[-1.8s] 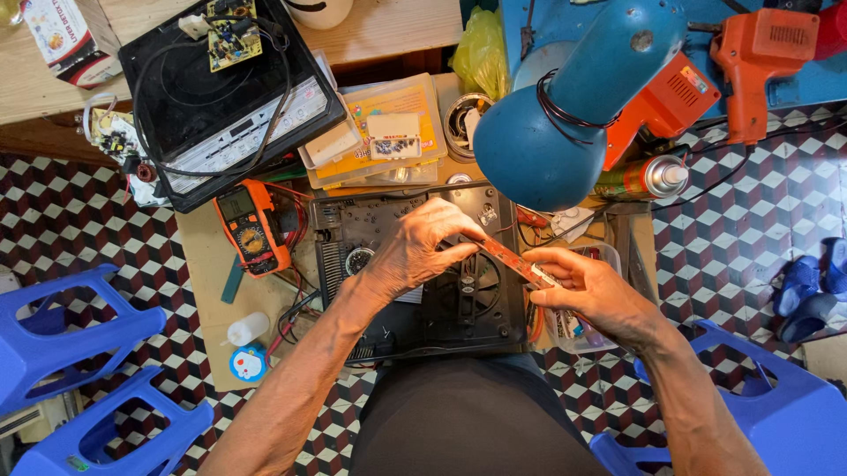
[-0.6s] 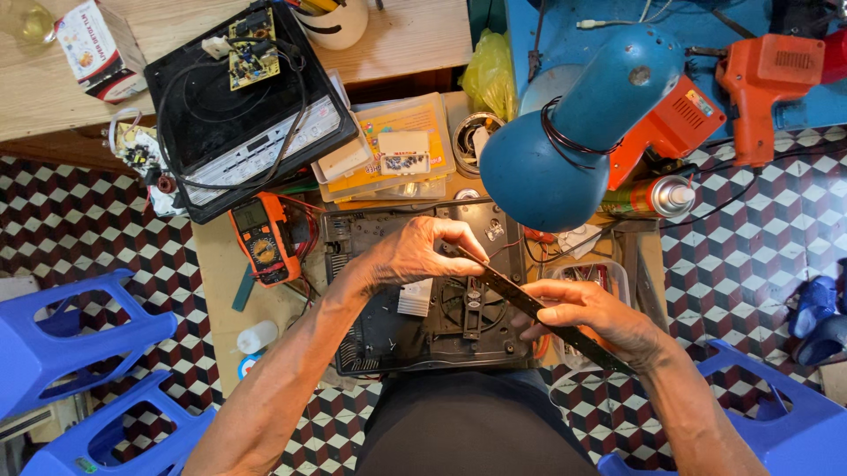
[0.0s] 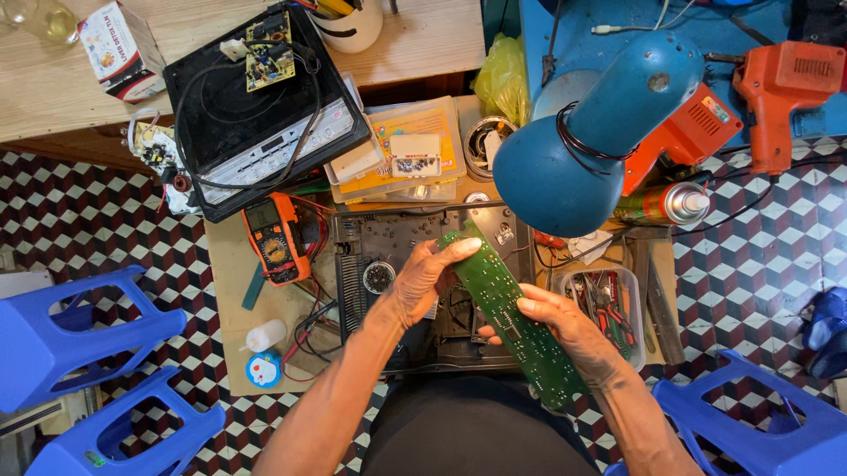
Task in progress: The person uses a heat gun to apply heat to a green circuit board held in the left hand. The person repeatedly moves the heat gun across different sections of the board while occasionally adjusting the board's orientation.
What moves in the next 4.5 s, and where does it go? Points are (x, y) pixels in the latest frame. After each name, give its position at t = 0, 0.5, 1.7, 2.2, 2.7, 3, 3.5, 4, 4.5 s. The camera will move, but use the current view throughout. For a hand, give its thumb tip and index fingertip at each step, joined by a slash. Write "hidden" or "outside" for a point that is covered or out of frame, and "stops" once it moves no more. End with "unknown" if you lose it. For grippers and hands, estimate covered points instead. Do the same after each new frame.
long green circuit board: (512, 317) (483, 304) (415, 286) (417, 298) (392, 289) (403, 307) (336, 339) (340, 333) (350, 305)
orange soldering gun with green label: (693, 128) (693, 128) (693, 128) (693, 128) (696, 123) (741, 118) (615, 294) (420, 285) (417, 288)
left hand: (471, 245)/(481, 249) (478, 250)/(486, 239) (414, 234)/(419, 220) (409, 244)/(416, 231) (391, 269)/(391, 254) (389, 268)/(399, 253) (305, 298)/(310, 280) (325, 289)/(330, 279) (350, 267)/(348, 262)
right hand: (520, 300)/(491, 294) (498, 292)/(469, 277) (604, 338)/(580, 334) (646, 224)/(658, 214) (629, 134)/(618, 152) (661, 125)/(638, 140) (568, 300)/(576, 284) (417, 301)/(422, 300) (413, 306)/(422, 304)

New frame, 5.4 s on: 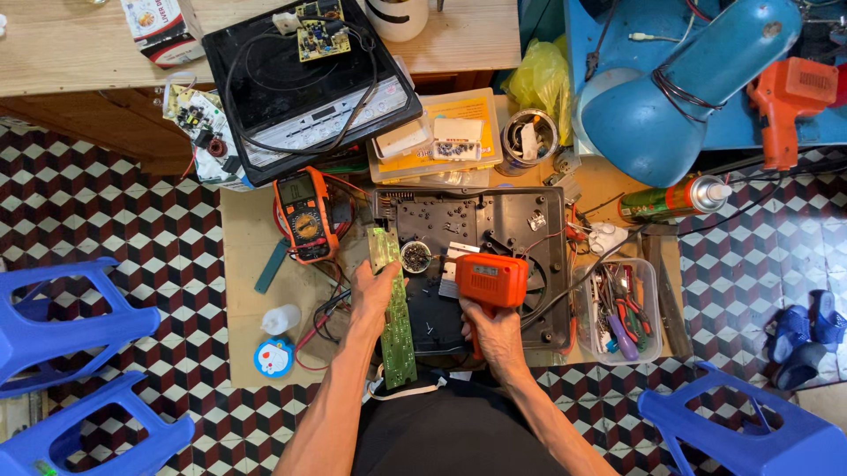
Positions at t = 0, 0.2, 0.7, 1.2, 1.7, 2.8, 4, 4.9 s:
long green circuit board: (393, 307) (392, 307) (392, 317) (426, 309) (486, 262) (493, 268) stops
orange soldering gun with green label: (491, 280) (493, 284) (470, 255) (521, 267) (597, 243) (599, 248) (605, 247) (601, 241)
small round metal tin: (416, 257) (416, 257) (416, 257) (416, 257) (518, 225) stops
left hand: (397, 263)/(393, 259) (397, 265)/(393, 261) (396, 272)/(392, 267) (438, 266)/(433, 259) (506, 224)/(500, 218) (506, 228)/(503, 224) stops
right hand: (465, 302)/(466, 307) (465, 305)/(468, 305) (441, 274)/(439, 266) (485, 281)/(480, 270) (560, 254)/(547, 250) (562, 269)/(556, 274) (567, 268)/(563, 270) (564, 257)/(559, 262)

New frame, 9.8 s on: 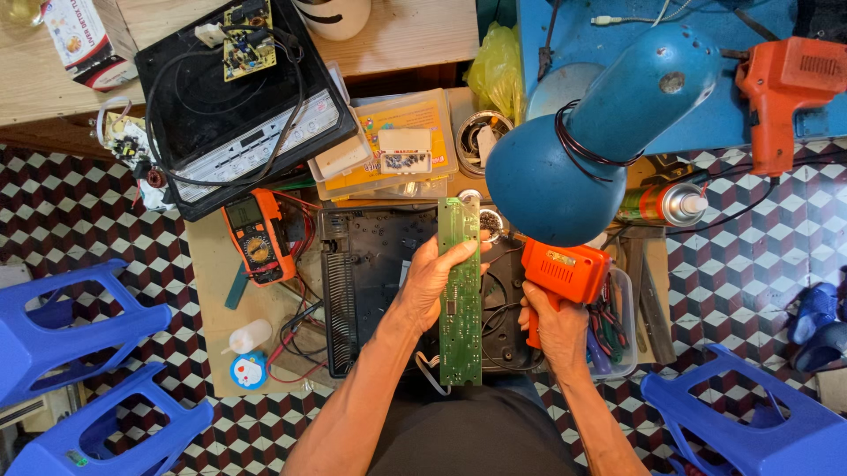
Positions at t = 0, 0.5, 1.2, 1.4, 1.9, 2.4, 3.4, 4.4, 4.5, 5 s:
orange soldering gun with green label: (565, 271) (612, 307) (598, 307) (597, 305) stops
left hand: (472, 243)/(478, 228) (483, 242)/(486, 230) stops
right hand: (528, 285)/(526, 288) (556, 315)/(551, 317) (545, 322)/(549, 315) (543, 318)/(544, 317) stops

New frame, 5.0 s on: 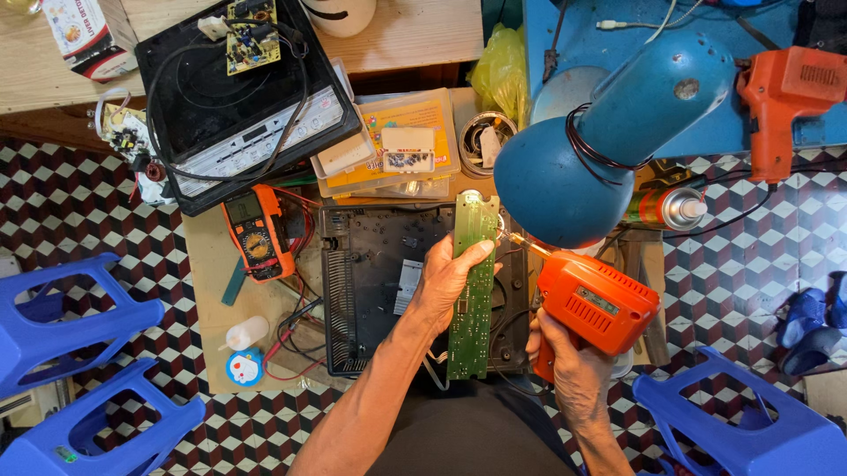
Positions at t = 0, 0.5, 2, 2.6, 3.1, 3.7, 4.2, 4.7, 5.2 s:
long green circuit board: (472, 288) (473, 289) (444, 276) (472, 257) (468, 294) stops
orange soldering gun with green label: (596, 301) (594, 302) (628, 320) (625, 319) (609, 305) stops
left hand: (488, 242)/(490, 233) (489, 241)/(491, 232) (486, 261)/(489, 237) (492, 256)/(488, 237) (487, 247)/(494, 233) stops
right hand: (542, 314)/(541, 312) (542, 316)/(544, 310) (574, 329)/(574, 315) (570, 328)/(570, 316) (552, 319)/(550, 315) stops

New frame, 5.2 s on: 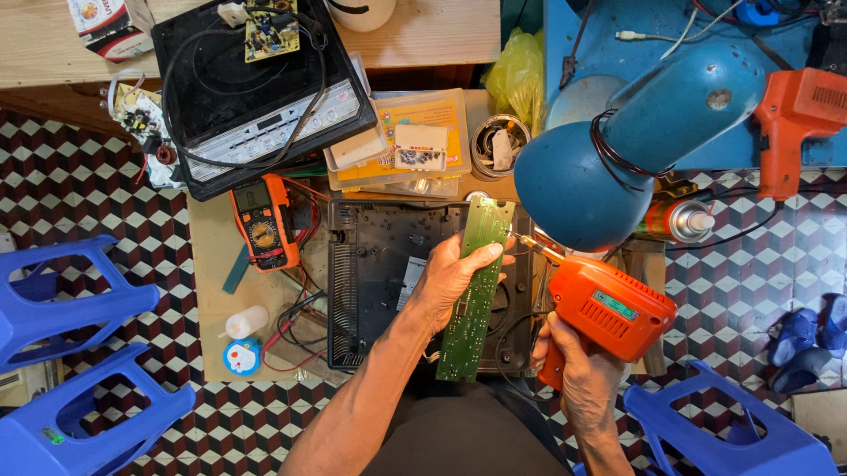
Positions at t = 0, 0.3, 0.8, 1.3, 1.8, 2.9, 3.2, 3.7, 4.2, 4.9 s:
long green circuit board: (475, 291) (475, 292) (475, 292) (475, 293) (475, 293) (454, 291) (426, 298) (435, 302) stops
orange soldering gun with green label: (610, 307) (610, 308) (611, 308) (607, 308) (606, 308) (608, 306) (573, 276) (566, 275) (576, 278) (569, 277)
left hand: (496, 246)/(500, 232) (496, 247)/(499, 233) (496, 249)/(499, 234) (496, 248)/(500, 235) (495, 250)/(499, 235) (470, 245)/(472, 232) (438, 249)/(441, 241) (451, 253)/(452, 246) stops
right hand: (554, 322)/(556, 315) (554, 321)/(554, 314) (554, 323)/(555, 315) (552, 321)/(552, 317) (552, 322)/(555, 313) (556, 321)/(559, 306) (534, 290)/(532, 288) stops

